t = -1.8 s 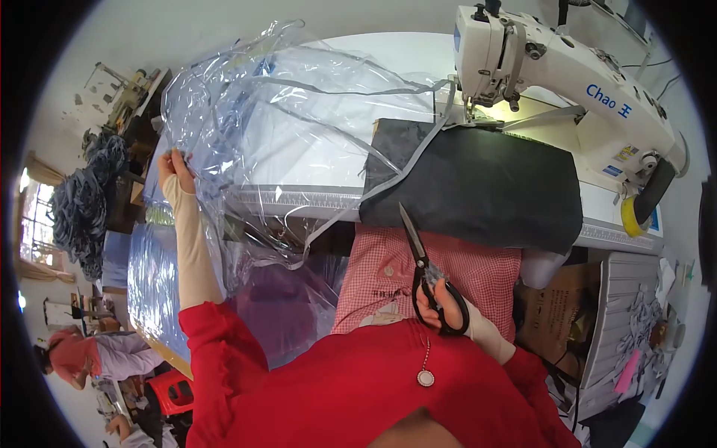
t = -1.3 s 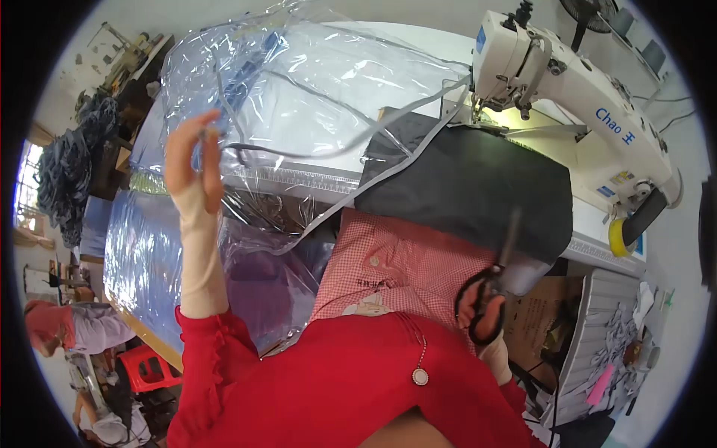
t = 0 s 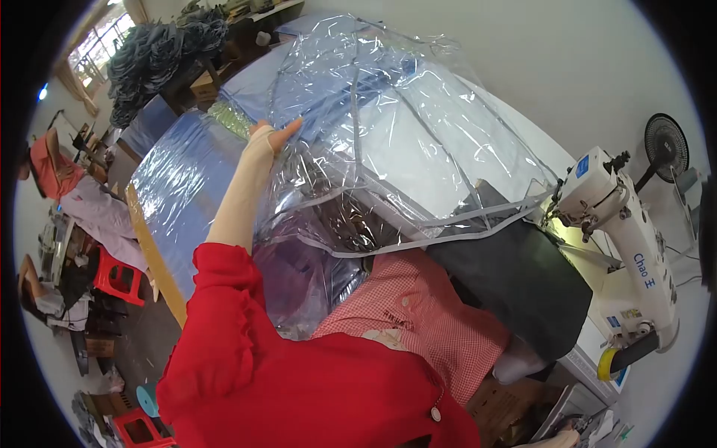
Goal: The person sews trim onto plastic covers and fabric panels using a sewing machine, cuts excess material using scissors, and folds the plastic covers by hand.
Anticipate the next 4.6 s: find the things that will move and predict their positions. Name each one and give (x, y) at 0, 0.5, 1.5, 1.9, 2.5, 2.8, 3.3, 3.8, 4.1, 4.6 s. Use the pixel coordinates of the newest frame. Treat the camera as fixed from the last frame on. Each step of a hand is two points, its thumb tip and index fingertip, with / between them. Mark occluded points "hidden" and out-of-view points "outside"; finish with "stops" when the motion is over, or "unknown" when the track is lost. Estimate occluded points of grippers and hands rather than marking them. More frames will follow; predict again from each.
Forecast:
clear plastic cover with grey trim: (387, 146) (367, 161) (209, 380) (230, 371) hidden hidden hidden hidden hidden hidden
clear plastic sheet: hidden hidden hidden (295, 292) (293, 265) (302, 264) (308, 241) (316, 236) (333, 247) (362, 228)
left hand: (299, 123)/(263, 122) (258, 61)/(252, 48) (259, 393)/(259, 396) (307, 332)/(302, 331) (322, 283)/(324, 278) (344, 324)/(339, 319) (293, 249)/(292, 253) (271, 137)/(267, 140) (303, 179)/(289, 159) (310, 323)/(317, 309)
right hand: (574, 400)/(573, 404) (589, 393)/(594, 398) (510, 270)/(513, 261) (493, 300)/(493, 290) (448, 319)/(448, 311) (369, 309)/(354, 258) (346, 251)/(347, 245) (365, 252)/(357, 253) (376, 258)/(374, 263) (435, 169)/(422, 186)

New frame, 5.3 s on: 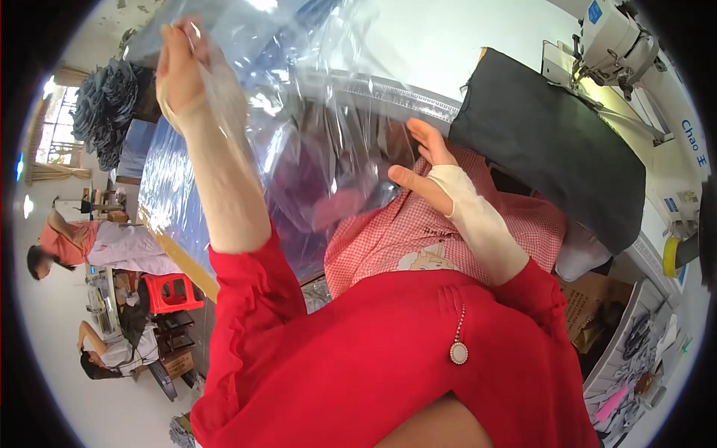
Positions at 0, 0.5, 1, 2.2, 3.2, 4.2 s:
clear plastic sheet: (308, 118) (313, 99) (317, 83) (392, 69) (383, 102) (378, 107)
left hand: (169, 31)/(184, 25) (135, 16)/(144, 4) (133, 15)/(147, 0) (425, 161)/(424, 154) (353, 165)/(367, 149) (411, 212)/(401, 226)
right hand: (394, 170)/(413, 118) (353, 187)/(352, 114) (353, 236)/(337, 176) (461, 123)/(447, 127) (482, 131)/(474, 141) (494, 125)/(494, 128)

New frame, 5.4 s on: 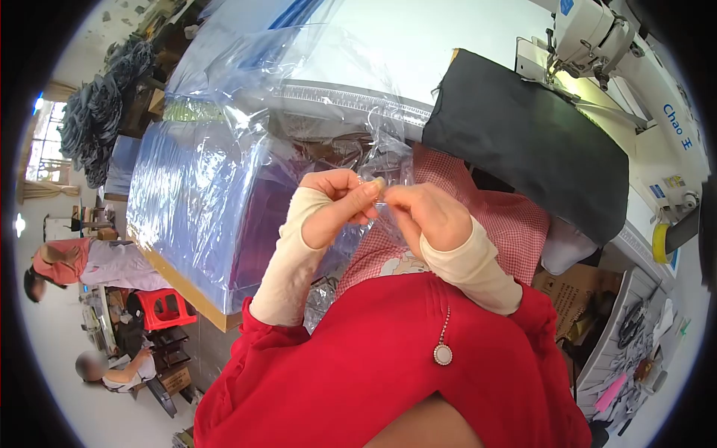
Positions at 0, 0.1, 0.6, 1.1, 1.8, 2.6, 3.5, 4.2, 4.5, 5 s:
clear plastic sheet: (314, 123) (312, 124) (328, 118) (330, 115) (316, 112) (329, 111) (353, 119) (357, 120) (359, 120) (365, 119)
left hand: (374, 185)/(376, 198) (383, 184)/(377, 203) (412, 190)/(399, 209) (403, 192)/(404, 187) (355, 154)/(350, 144) (393, 168)/(384, 151) (404, 175)/(394, 183) (405, 166)/(411, 170) (409, 171)/(411, 174) (431, 175)/(430, 182)
right hand: (402, 213)/(394, 197) (398, 219)/(397, 200) (415, 211)/(412, 205) (410, 191)/(414, 185) (370, 226)/(381, 204) (400, 188)/(406, 166) (410, 189)/(424, 162) (439, 180)/(446, 168) (445, 174)/(458, 172) (443, 165)/(454, 158)

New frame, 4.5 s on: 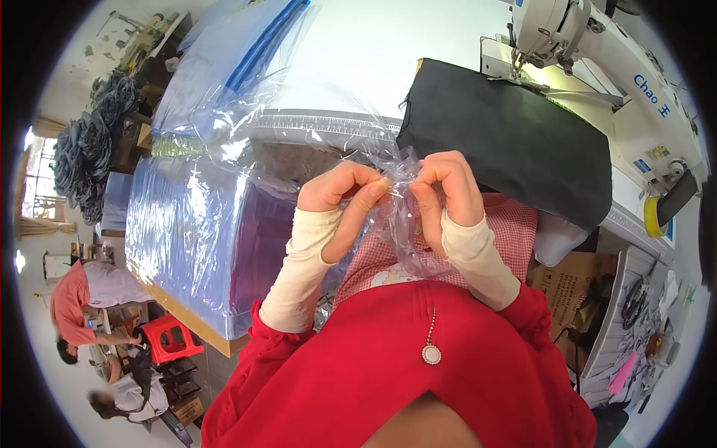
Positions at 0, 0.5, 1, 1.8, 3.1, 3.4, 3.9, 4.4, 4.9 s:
clear plastic sheet: (325, 146) (330, 143) (358, 150) (323, 146) (208, 212) (191, 202) (191, 209) (190, 220) (189, 240)
left hand: (377, 187)/(379, 189) (397, 188)/(397, 194) (337, 159)/(336, 171) (328, 177)/(333, 192) unknown
right hand: (413, 184)/(424, 181) (410, 176)/(420, 168) (483, 141)/(496, 137) (440, 169)/(437, 173) (490, 219)/(512, 187) (300, 286)/(252, 276) unknown

